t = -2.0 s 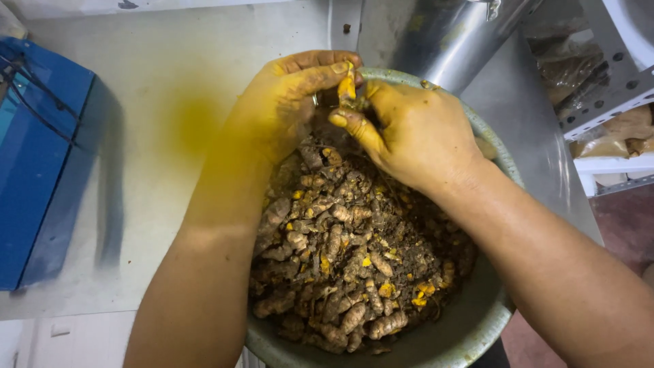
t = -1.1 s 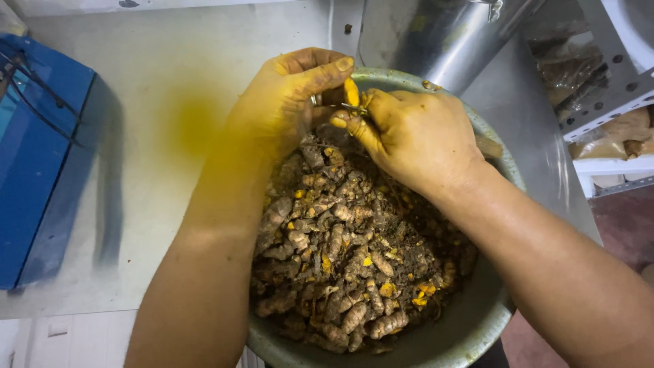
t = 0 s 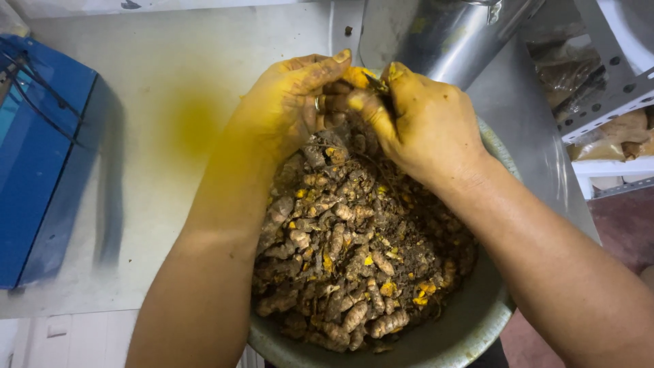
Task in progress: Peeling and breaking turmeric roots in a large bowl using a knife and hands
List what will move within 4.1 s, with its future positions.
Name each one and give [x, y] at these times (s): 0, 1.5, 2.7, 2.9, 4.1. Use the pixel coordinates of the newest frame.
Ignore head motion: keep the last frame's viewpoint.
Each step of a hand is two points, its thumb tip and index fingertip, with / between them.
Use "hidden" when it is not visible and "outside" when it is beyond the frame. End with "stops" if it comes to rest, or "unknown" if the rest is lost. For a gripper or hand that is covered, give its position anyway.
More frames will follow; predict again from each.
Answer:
small knife: [380, 88] [385, 81] [365, 72] [372, 59] [374, 67]
left hand: [350, 62]/[353, 78] [349, 83]/[353, 46] [353, 83]/[347, 43] [359, 91]/[353, 47] [355, 96]/[362, 66]
right hand: [356, 100]/[393, 101] [377, 82]/[378, 37] [369, 85]/[367, 48] [379, 71]/[367, 54] [374, 75]/[363, 41]

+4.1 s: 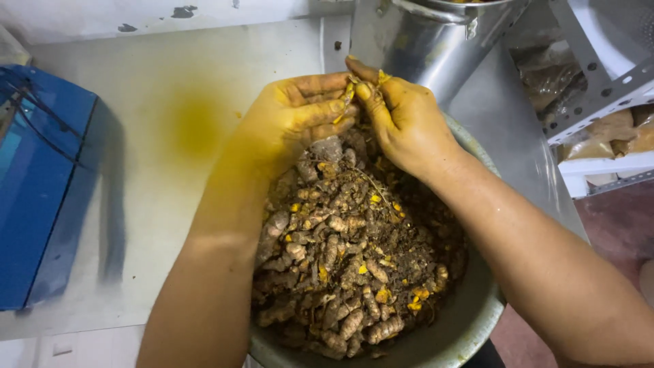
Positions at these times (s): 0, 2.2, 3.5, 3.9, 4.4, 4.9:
small knife: [360, 84] hidden hidden [392, 94] [387, 95] [375, 99]
small knobby turmeric root: hidden hidden [385, 169] [345, 95] [358, 97] [359, 106]
left hand: [343, 111]/[349, 82] [422, 107]/[424, 78] [396, 163]/[401, 152] [346, 93]/[343, 90] [357, 100]/[359, 95] [359, 99]/[354, 102]
right hand: [360, 91]/[348, 59] [368, 102]/[360, 94] [384, 185]/[385, 169] [388, 115]/[364, 74] [361, 109]/[378, 84] [348, 119]/[378, 108]

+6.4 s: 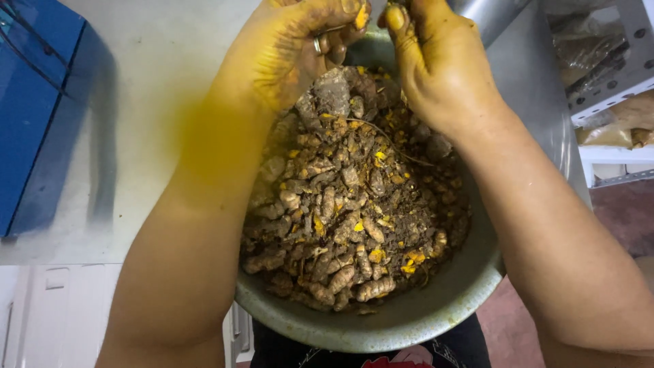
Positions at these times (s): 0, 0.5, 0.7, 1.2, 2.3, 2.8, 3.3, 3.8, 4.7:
small knife: [399, 6] [376, 25] [373, 30] [378, 34] [387, 21] [387, 20] [367, 28] [362, 23] [382, 13]
small knobby turmeric root: [362, 16] [366, 28] [364, 32] [364, 37] [370, 32] [368, 29] [363, 17] [353, 3] [367, 10]
left hand: [355, 15]/[348, 3] [362, 24]/[357, 13] [360, 23]/[361, 14] [357, 29]/[359, 24] [364, 31]/[376, 5] [359, 26]/[375, 6] [357, 17]/[368, 5] [347, 5]/[354, 1] [361, 33]/outside
right hand: [393, 16]/[399, 22] [356, 46]/[393, 41] [354, 49]/[393, 45] [347, 53]/[398, 51] [354, 49]/[387, 29] [357, 43]/[379, 26] [357, 44]/[388, 62] [367, 33]/[379, 2] [375, 24]/[377, 20]

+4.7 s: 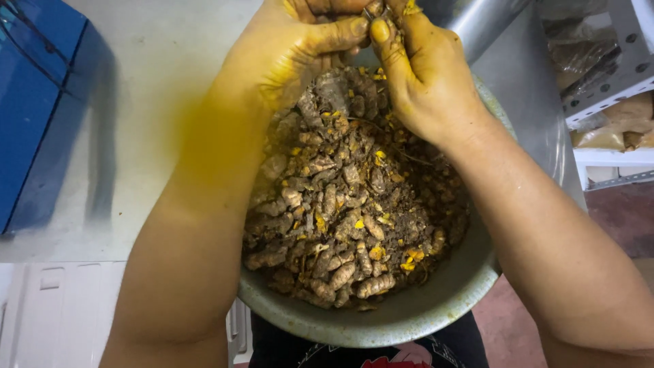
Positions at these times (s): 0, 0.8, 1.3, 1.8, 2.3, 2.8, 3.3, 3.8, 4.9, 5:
small knife: [386, 17] [383, 8] [376, 10] [387, 8] [383, 11] [382, 8] outside [381, 12] [389, 2] [393, 13]
small knobby turmeric root: [372, 14] [374, 10] [375, 6] outside [375, 3] [370, 13] outside [364, 2] [376, 17] [378, 7]
left hand: [366, 36]/[374, 4] [367, 28]/[364, 4] [364, 26]/[367, 5] [363, 12]/[370, 1] [367, 12]/[368, 6] [367, 17]/[357, 15] [354, 7]/outside [361, 18]/outside [368, 31]/outside [364, 27]/outside
right hand: [379, 28]/[380, 24] [384, 19]/[384, 32] [382, 17]/[370, 14] [383, 20]/[374, 1] [385, 21]/outside [386, 17]/[367, 0] [376, 33]/outside [380, 28]/outside [392, 16]/outside [387, 24]/outside

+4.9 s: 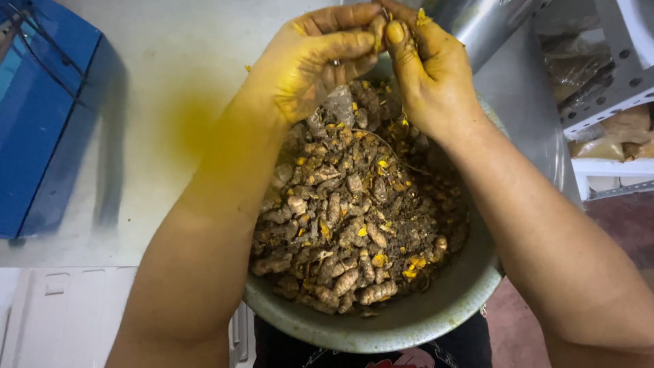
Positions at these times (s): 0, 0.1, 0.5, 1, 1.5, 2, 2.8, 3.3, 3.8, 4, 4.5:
small knife: [389, 17] [393, 27] [388, 16] [388, 21] [388, 37] [385, 31] [383, 37] [383, 48] [378, 46] [382, 40] [387, 42]
small knobby turmeric root: [377, 31] [378, 22] [377, 34] [375, 39] [378, 32] [376, 35] [366, 25] [380, 38] [372, 44] [374, 46] [376, 50]
left hand: [369, 44]/[373, 14] [365, 41]/[370, 13] [369, 44]/[371, 17] [374, 49]/[374, 25] [379, 47]/[373, 25] [379, 49]/[370, 27] [367, 25]/[363, 6] [381, 49]/[386, 20] [371, 59]/[376, 34] [371, 61]/[375, 36] [377, 62]/[377, 35]
right hand: [392, 30]/[380, 4] [387, 38]/[379, 3] [392, 28]/outside [389, 33]/[375, 12] [384, 45]/[373, 13] [386, 41]/[372, 15] [388, 48]/[383, 8] [383, 56]/[389, 6] [377, 54]/[376, 17] [381, 47]/[377, 17] [388, 49]/[378, 33]

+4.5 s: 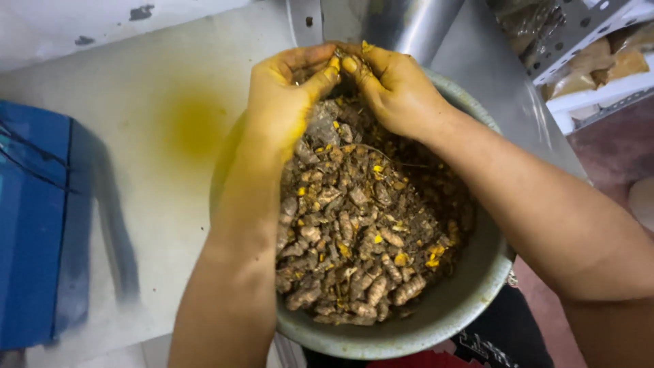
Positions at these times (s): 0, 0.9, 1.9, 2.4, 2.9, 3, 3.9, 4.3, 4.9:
small knife: [343, 55] [345, 48] [342, 46] [337, 47] [337, 46] [335, 52] [350, 35] [342, 51] [332, 72]
small knobby turmeric root: [335, 63] [338, 61] [334, 47] [330, 44] [319, 47] [320, 47] [321, 51] [325, 65] [327, 67]
left hand: [339, 74]/[332, 49] [341, 73]/[334, 53] [330, 67]/[326, 43] [325, 63]/[323, 37] [319, 61]/[313, 31] [316, 58]/[312, 37] [316, 55]/[316, 38] [319, 60]/[322, 51] [322, 67]/[327, 65]
right hand: [347, 63]/[332, 49] [353, 57]/[338, 48] [345, 56]/[331, 31] [340, 58]/[328, 17] [343, 57]/[333, 31] [339, 62]/[329, 30] [353, 43]/[342, 63] [339, 65]/[349, 66] [321, 89]/[346, 90]

